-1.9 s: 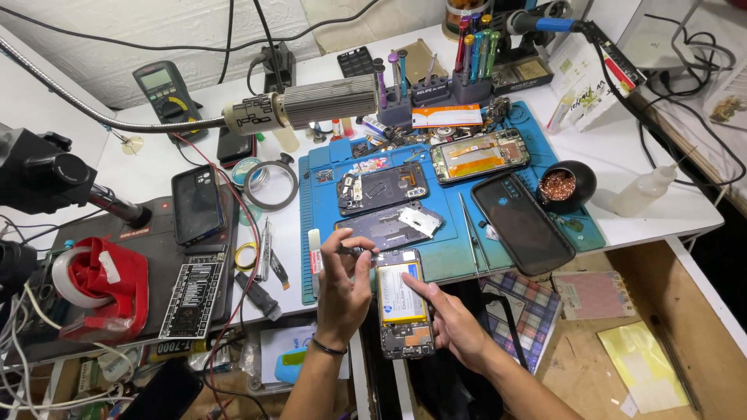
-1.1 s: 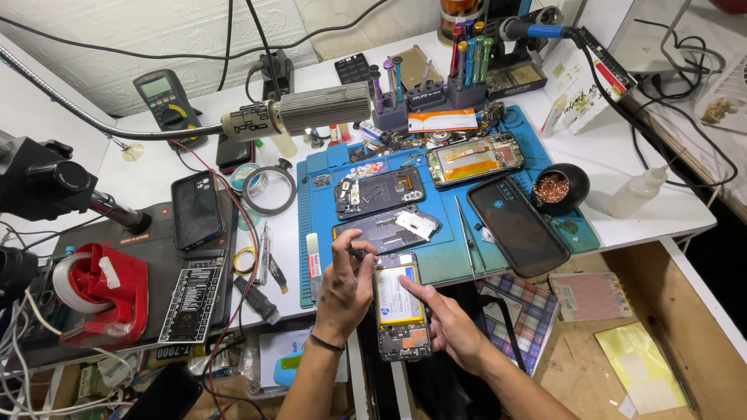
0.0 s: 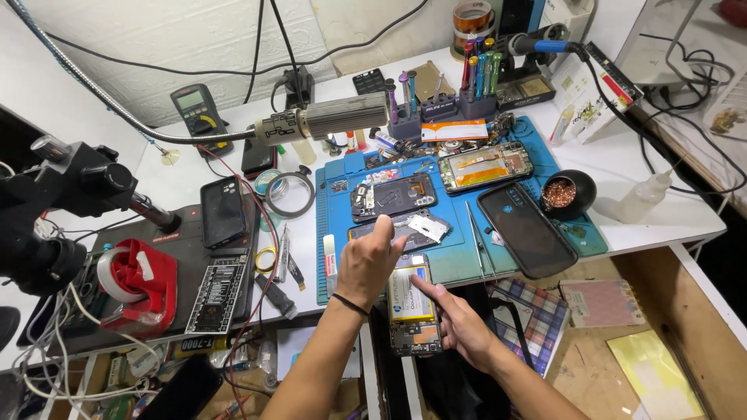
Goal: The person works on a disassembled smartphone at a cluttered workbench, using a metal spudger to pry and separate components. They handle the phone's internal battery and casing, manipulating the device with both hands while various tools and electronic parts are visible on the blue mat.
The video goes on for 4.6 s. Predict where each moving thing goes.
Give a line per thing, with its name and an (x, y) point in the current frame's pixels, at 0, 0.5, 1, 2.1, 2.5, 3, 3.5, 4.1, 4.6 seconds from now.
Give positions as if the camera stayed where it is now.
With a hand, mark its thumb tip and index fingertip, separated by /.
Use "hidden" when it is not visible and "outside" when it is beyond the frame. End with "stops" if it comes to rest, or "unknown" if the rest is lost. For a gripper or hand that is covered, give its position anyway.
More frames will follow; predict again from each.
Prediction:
left hand: (404, 240)/(386, 241) (397, 246)/(384, 241) (389, 255)/(406, 244) (407, 253)/(393, 240) (407, 245)/(381, 239) (400, 249)/(383, 242) (389, 251)/(393, 246) (385, 256)/(393, 246) (378, 262)/(388, 245)

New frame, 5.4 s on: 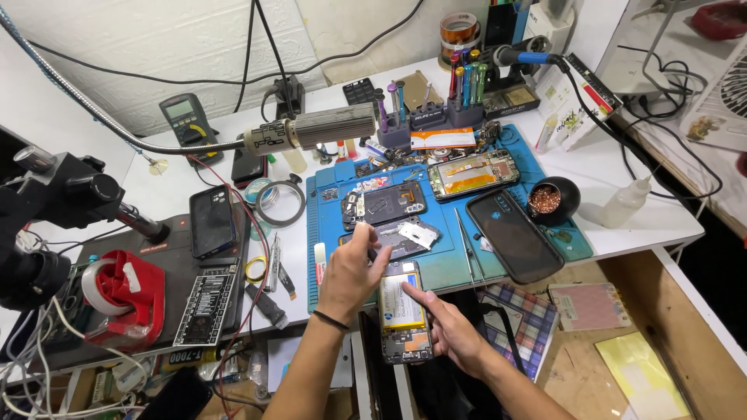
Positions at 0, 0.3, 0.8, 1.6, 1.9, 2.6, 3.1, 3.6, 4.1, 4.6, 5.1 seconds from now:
dark metal precision screwdriver: (372, 251) (371, 250) (363, 244) (402, 246) (399, 246) (392, 264) (363, 251) (367, 253) (368, 252) (379, 251) (372, 247)
left hand: (391, 251)/(374, 245) (387, 257)/(378, 246) (381, 247)/(375, 236) (410, 251)/(410, 245) (407, 248)/(406, 243) (410, 269)/(399, 263) (376, 254)/(371, 249) (381, 253)/(375, 250) (382, 254)/(377, 250) (383, 262)/(388, 249) (389, 249)/(373, 244)
right hand: (426, 291)/(402, 284) (426, 292)/(402, 283) (427, 291)/(402, 283) (426, 288)/(400, 283) (425, 290)/(401, 284) (417, 295)/(418, 317) (413, 303)/(411, 319) (413, 303)/(411, 319) (414, 303)/(412, 319) (414, 302)/(413, 320) (411, 305)/(405, 322)

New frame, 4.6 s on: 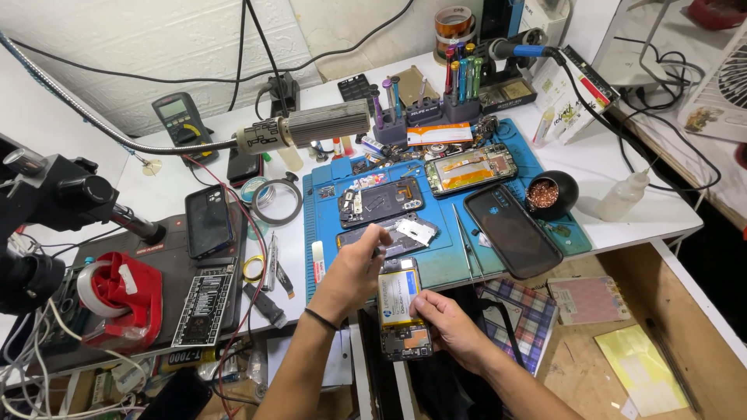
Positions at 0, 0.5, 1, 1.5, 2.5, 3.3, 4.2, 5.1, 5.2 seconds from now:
dark metal precision screwdriver: (378, 249) (371, 245) (370, 249) (363, 247) (368, 249) (369, 248) (371, 249) (364, 308) (365, 309)
left hand: (382, 259)/(387, 247) (388, 246)/(371, 241) (383, 254)/(376, 241) (378, 249)/(371, 244) (381, 249)/(372, 247) (380, 248)/(372, 247) (381, 249)/(373, 247) (380, 305)/(385, 320) (380, 305)/(390, 314)

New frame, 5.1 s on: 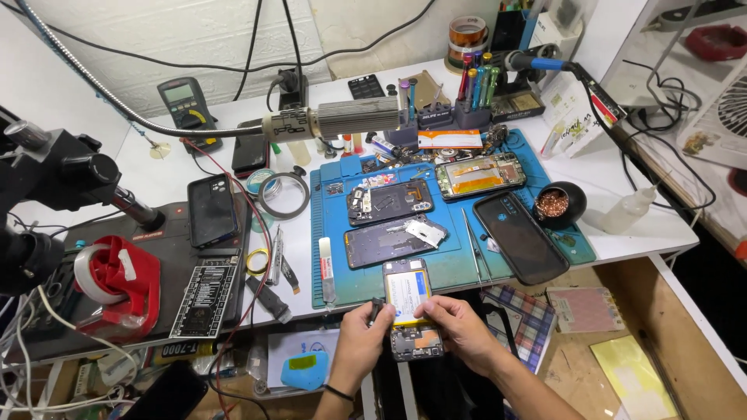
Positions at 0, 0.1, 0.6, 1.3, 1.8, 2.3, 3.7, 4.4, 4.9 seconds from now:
dark metal precision screwdriver: (376, 309) (375, 310) (371, 313) (373, 312) (374, 312) (372, 316) (330, 247) (340, 263) (340, 263)
left hand: (392, 307)/(396, 322) (392, 307)/(401, 317) (385, 309)/(392, 321) (387, 308)/(394, 319) (388, 308)/(395, 316) (389, 309)/(398, 316) (340, 255)/(328, 245) (214, 248)/(244, 221) (396, 264)/(417, 257)
right hand: (424, 304)/(417, 320) (425, 304)/(420, 321) (449, 264)/(444, 285) (419, 255)/(410, 250) (394, 240)/(389, 222) (439, 289)/(411, 285) (447, 288)/(410, 288) (442, 289)/(408, 289) (440, 292)/(408, 290)

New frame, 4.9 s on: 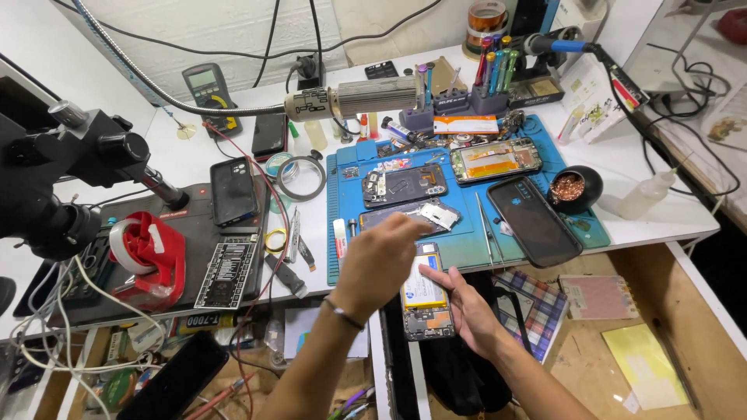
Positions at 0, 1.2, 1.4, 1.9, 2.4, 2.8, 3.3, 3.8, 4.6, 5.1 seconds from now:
long silver metal tweezers: (487, 229) (507, 209) (441, 212) (305, 314) (346, 256) (392, 285) (369, 275) (370, 273) (378, 275) (379, 275)
left hand: (411, 238)/(431, 232) (495, 196)/(508, 196) (445, 216)/(436, 194) (332, 280)/(330, 268) (358, 255)/(361, 250) (408, 290)/(404, 277) (391, 272)/(390, 262) (388, 273)/(386, 261) (394, 274)/(389, 261) (395, 275)/(390, 263)
right hand: (453, 269)/(422, 268) (452, 268)/(421, 267) (451, 269)/(421, 267) (445, 274)/(418, 269) (445, 274)/(419, 269) (438, 277)/(412, 279) stops

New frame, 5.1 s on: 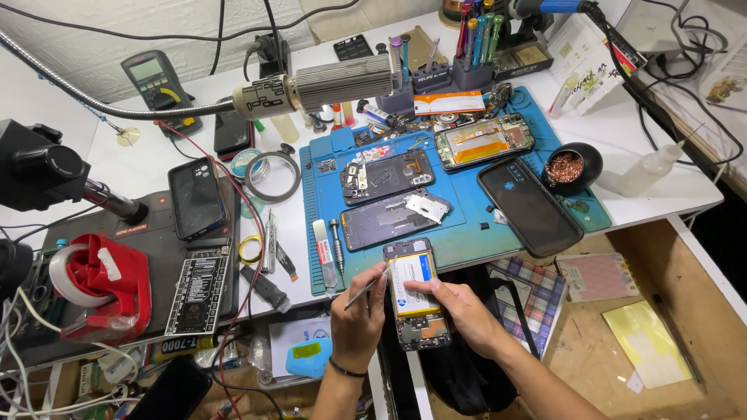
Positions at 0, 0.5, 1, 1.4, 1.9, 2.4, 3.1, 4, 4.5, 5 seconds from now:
opened smartphone with exposed yellow-edged battery: (417, 294) (417, 295) (418, 296) (418, 298) (418, 295) (415, 292) (417, 295) (425, 300) (428, 305) (424, 308)
long silver metal tweezers: (366, 287) (368, 287) (334, 268) (331, 248) (321, 298) (325, 285) (302, 248) hidden hidden hidden
left hand: (384, 284)/(377, 271) (384, 281)/(380, 269) (352, 263)/(350, 253) (350, 247)/(344, 240) (341, 290)/(339, 280) (340, 297)/(344, 288) (296, 280)/(286, 258) (339, 274)/(316, 254) (376, 270)/(368, 243) (400, 297)/(407, 283)
right hand: (431, 281)/(405, 285) (431, 279)/(405, 285) (431, 280)/(406, 286) (433, 283)/(405, 286) (431, 282)/(406, 286) (431, 280)/(406, 287) (433, 282)/(406, 287) (437, 287)/(409, 292) (443, 291)/(416, 313) (452, 288)/(413, 280)

